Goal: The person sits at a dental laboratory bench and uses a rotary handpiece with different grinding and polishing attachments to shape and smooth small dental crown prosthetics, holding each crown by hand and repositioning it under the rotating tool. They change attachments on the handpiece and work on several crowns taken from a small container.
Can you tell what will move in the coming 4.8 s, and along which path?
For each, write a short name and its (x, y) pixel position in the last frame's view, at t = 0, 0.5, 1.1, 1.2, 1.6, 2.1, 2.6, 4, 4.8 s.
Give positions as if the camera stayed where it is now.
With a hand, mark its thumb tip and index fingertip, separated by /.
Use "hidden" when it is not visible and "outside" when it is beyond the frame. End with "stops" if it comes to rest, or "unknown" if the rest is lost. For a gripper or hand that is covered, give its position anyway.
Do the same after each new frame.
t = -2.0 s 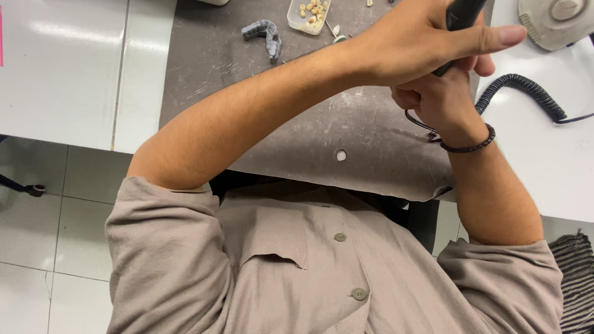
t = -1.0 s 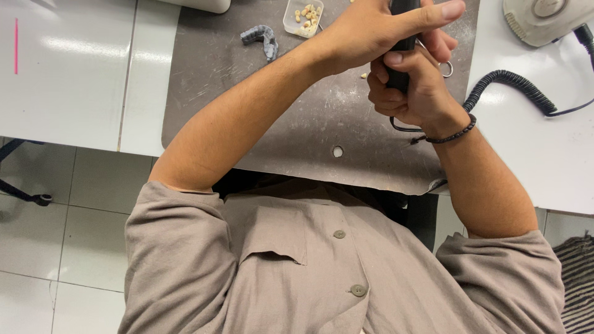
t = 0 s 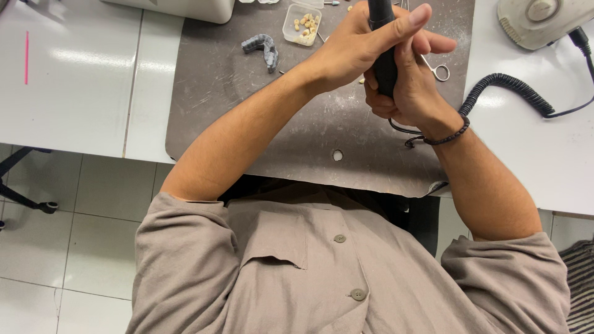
black rotary handpiece: (382, 32) (380, 38) (368, 42) (359, 59) (336, 92) (336, 96) (371, 55) hidden hidden
small teal disc bur: hidden hidden (331, 1) (308, 32) (278, 48) (248, 65) (224, 78) hidden (211, 46)
left hand: (429, 18)/(424, 55) (431, 18)/(431, 58) (329, 25)/(323, 17) (306, 44)/(305, 37) (268, 89)/(267, 89) (252, 92)/(248, 91) (222, 85)/(221, 78) (266, 67)/(266, 52) (214, 79)/(218, 90)
right hand: (417, 40)/(378, 85) (413, 42)/(379, 91) (378, 52)/(383, 82) (363, 69)/(379, 90) (334, 104)/(362, 108) (341, 103)/(371, 106) (364, 62)/(389, 77) unknown

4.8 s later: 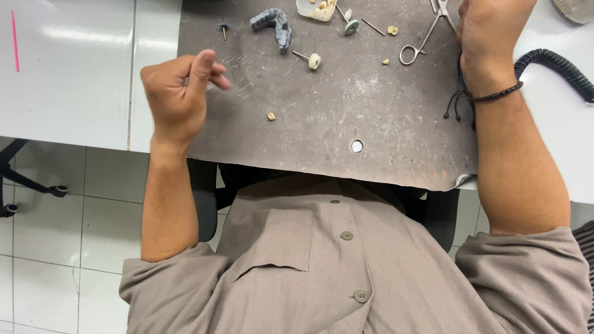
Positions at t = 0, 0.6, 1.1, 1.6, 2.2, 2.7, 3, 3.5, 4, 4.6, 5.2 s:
black rotary handpiece: hidden hidden (469, 5) (422, 15) (422, 10) (407, 12) (409, 6) (413, 5) (395, 18) (440, 6) outside
white felt polishing wheel: (314, 61) (314, 61) (323, 3) hidden hidden hidden hidden hidden hidden hidden hidden
left hand: (217, 57)/(222, 69) (278, 72)/(287, 55) (311, 19)/(320, 7) outside outside unknown
right hand: outside outside outside/(451, 8) (397, 19)/(420, 30) (392, 15)/(415, 30) (375, 35)/(391, 41) (376, 42)/(391, 53) (382, 43)/(389, 53) (375, 57)/(390, 64) (415, 15)/(416, 7) outside

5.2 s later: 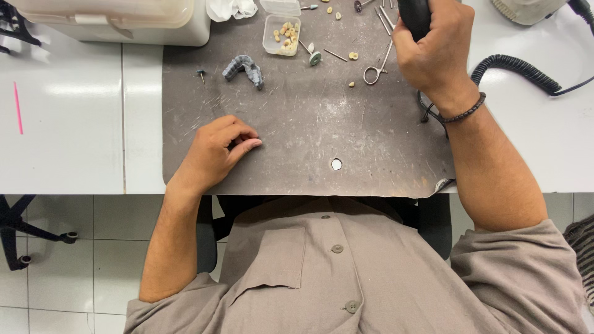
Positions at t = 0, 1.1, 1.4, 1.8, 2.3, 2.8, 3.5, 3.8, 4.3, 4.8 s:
black rotary handpiece: (415, 17) (373, 70) (368, 90) (374, 110) (375, 110) (372, 117) (379, 99) (395, 87) stops
white felt polishing wheel: hidden (350, 51) (343, 88) (357, 116) (359, 118) (361, 129) (359, 112) (348, 109) stops
small ivory dental crown: hidden (305, 73) (321, 74) (323, 87) (332, 96) (334, 110) (327, 100) stops
left hand: (258, 144)/(253, 137) (301, 88)/(305, 75) (322, 87)/(323, 76) (319, 99)/(323, 93) (325, 109)/(334, 101) (331, 115)/(346, 117) (333, 118)/(331, 107) stops
right hand: (407, 18)/(405, 14) (351, 73)/(360, 60) (342, 107)/(352, 72) (338, 112)/(343, 91) (339, 114)/(341, 95) (340, 125)/(343, 107) (345, 125)/(371, 101) (333, 136)/(377, 106) (331, 131)/(378, 107) (331, 130)/(373, 104)

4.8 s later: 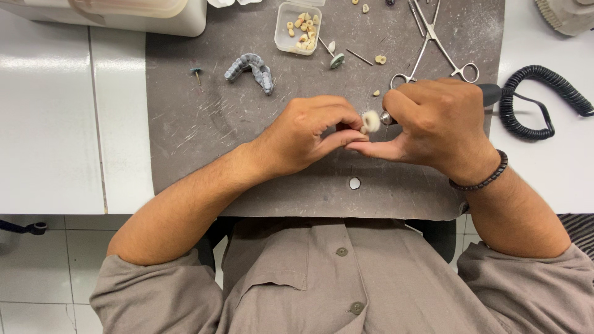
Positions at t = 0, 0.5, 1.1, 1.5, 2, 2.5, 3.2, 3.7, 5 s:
black rotary handpiece: (436, 106) (435, 107) (430, 106) (426, 118) (425, 119) (435, 106) (437, 107) (441, 106) (427, 118)
white felt polishing wheel: (370, 122) (373, 121) (396, 114) (397, 153) (400, 157) (377, 124) (374, 120) (376, 117) (398, 159)
small ivory dental crown: (364, 129) (363, 125) (362, 114) (362, 114) (363, 114) (363, 119) (362, 125) (364, 122) (364, 116)
left hand: (359, 140)/(357, 128) (360, 136)/(357, 125) (358, 123)/(357, 114) (358, 122)/(366, 116) (358, 122)/(363, 109) (354, 139)/(365, 115) (349, 133)/(361, 116) (344, 127)/(360, 116) (359, 126)/(365, 112)
right hand: (353, 148)/(404, 122) (354, 140)/(405, 120) (363, 131)/(404, 103) (373, 122)/(364, 105) (373, 122)/(372, 107) (350, 141)/(411, 123) (352, 135)/(410, 123) (354, 131)/(412, 121) (374, 122)/(377, 107)

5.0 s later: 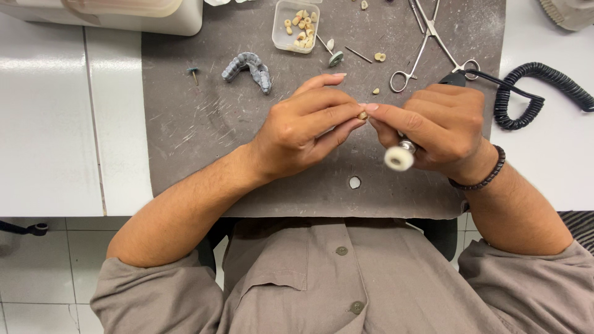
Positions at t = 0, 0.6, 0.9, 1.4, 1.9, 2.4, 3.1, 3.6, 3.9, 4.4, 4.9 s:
black rotary handpiece: (427, 116) (425, 115) (427, 112) (434, 107) (419, 133) (427, 123) (414, 130) (427, 128) (444, 111) (447, 108) (448, 107)
white felt polishing wheel: (398, 159) (379, 130) (379, 125) (399, 110) (402, 153) (407, 165) (398, 150) (405, 145) (384, 141) stops
small ivory dental crown: (363, 115) (364, 116) (364, 117) (365, 118) (366, 114) (365, 121) (367, 124) (368, 126) (372, 136) stops
left hand: (359, 125)/(364, 110) (352, 139)/(366, 119) (354, 139)/(366, 119) (351, 125)/(363, 112) (361, 125)/(365, 105) (357, 131)/(363, 122) (356, 127)/(370, 106) (363, 135)/(367, 107) (360, 138)/(371, 113) (362, 141)/(370, 126) (363, 139)/(369, 127)
right hand: (373, 121)/(376, 105) (346, 145)/(405, 127) (346, 144)/(403, 125) (360, 131)/(406, 107) (372, 117)/(375, 104) (372, 130)/(371, 114) (366, 125)/(368, 111) (365, 149)/(395, 122) (354, 151)/(422, 129) stops

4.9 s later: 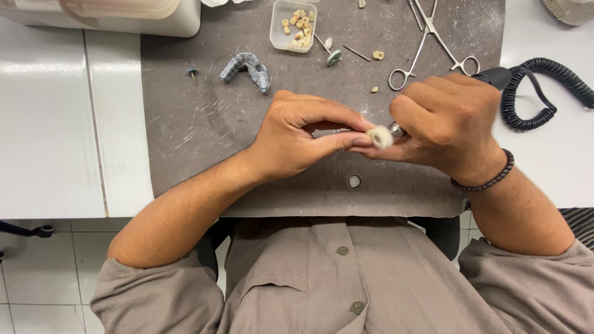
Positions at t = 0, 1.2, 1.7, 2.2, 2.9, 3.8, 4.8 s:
black rotary handpiece: (445, 104) (441, 106) (413, 120) (429, 109) (436, 110) (441, 109) (445, 108)
white felt polishing wheel: (381, 137) (379, 143) (379, 150) (385, 141) (379, 148) (379, 128) (378, 128)
small ivory dental crown: (369, 134) (369, 137) (369, 143) (369, 148) (369, 143) (368, 124) (368, 127)
left hand: (360, 137)/(366, 125) (359, 140)/(367, 120) (358, 147)/(370, 118) (357, 146)/(367, 114) (356, 141)/(364, 106) (356, 128)/(353, 107) (357, 132)/(357, 103)
right hand: (354, 148)/(423, 124) (352, 153)/(419, 132) (348, 153)/(395, 139) (353, 159)/(413, 133) (351, 155)/(414, 135) (356, 130)/(415, 125) (355, 136)/(422, 124)

